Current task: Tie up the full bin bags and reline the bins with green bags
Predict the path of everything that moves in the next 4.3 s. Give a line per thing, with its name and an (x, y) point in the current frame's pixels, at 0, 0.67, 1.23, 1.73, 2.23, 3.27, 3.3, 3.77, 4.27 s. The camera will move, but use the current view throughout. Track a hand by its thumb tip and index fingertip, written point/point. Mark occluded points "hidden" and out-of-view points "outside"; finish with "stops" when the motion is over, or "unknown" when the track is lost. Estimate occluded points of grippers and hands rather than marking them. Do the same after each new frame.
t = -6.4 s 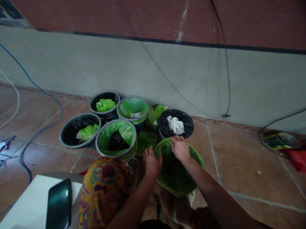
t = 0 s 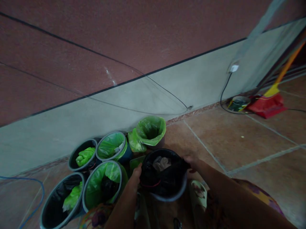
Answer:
black drawstring bin bag: (163, 170) (162, 168) (162, 176) (161, 176) (165, 177) (166, 190) (166, 189) (168, 183) (167, 180)
right hand: (179, 161)/(180, 164) (177, 153)/(172, 151) (163, 158)/(162, 151) (165, 157)/(163, 156) (164, 139)/(164, 142) (148, 173)/(147, 168) (147, 171)/(149, 169) (147, 149)/(151, 158) (173, 164)/(172, 159)

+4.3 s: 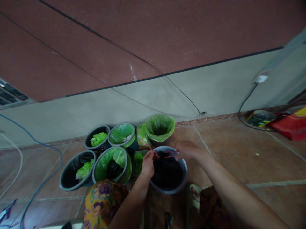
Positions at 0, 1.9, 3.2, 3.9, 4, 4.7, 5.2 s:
left hand: (154, 151)/(156, 154) (157, 155)/(161, 153) (157, 155)/(156, 160) (164, 153)/(163, 156) (162, 151)/(162, 155) (160, 152)/(158, 151) (159, 153)/(160, 151)
right hand: (177, 159)/(176, 155) (161, 155)/(156, 155) (161, 144)/(164, 148) (156, 143)/(157, 149) (159, 142)/(155, 144) (162, 154)/(162, 156) (163, 154)/(159, 155)

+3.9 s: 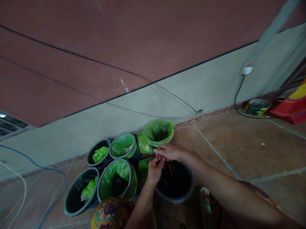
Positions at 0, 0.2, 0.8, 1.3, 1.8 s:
left hand: (165, 159)/(165, 163) (163, 158)/(164, 163) (162, 159)/(160, 159) (161, 160)/(162, 158) (160, 159)/(162, 161)
right hand: (155, 151)/(157, 156) (159, 149)/(155, 152) (164, 161)/(164, 164) (165, 160)/(161, 163) (162, 158)/(163, 163)

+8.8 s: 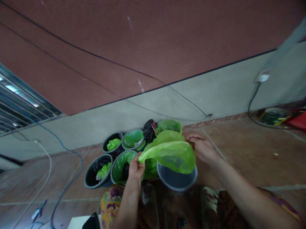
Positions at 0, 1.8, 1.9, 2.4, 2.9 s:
green bin bag: (170, 153) (188, 156) (190, 154) (195, 149) (182, 154)
left hand: (141, 155)/(139, 152) (155, 153)/(154, 151) (157, 156)/(156, 152) (143, 148)/(147, 143) (145, 160)/(145, 152)
right hand: (188, 139)/(187, 139) (233, 164)/(227, 158) (237, 162)/(231, 155) (272, 157)/(254, 140) (246, 188)/(227, 172)

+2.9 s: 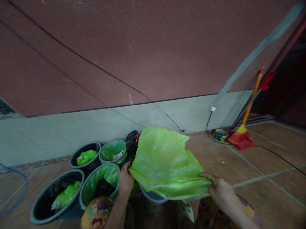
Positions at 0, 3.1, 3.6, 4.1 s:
green bin bag: (166, 164) (154, 178) (156, 176) (153, 177)
left hand: (130, 173)/(131, 164) (147, 167)/(149, 167) (140, 169)/(141, 169) (138, 168)/(139, 170)
right hand: (211, 188)/(199, 177) (152, 169)/(150, 164) (168, 167)/(168, 167) (160, 170)/(161, 166)

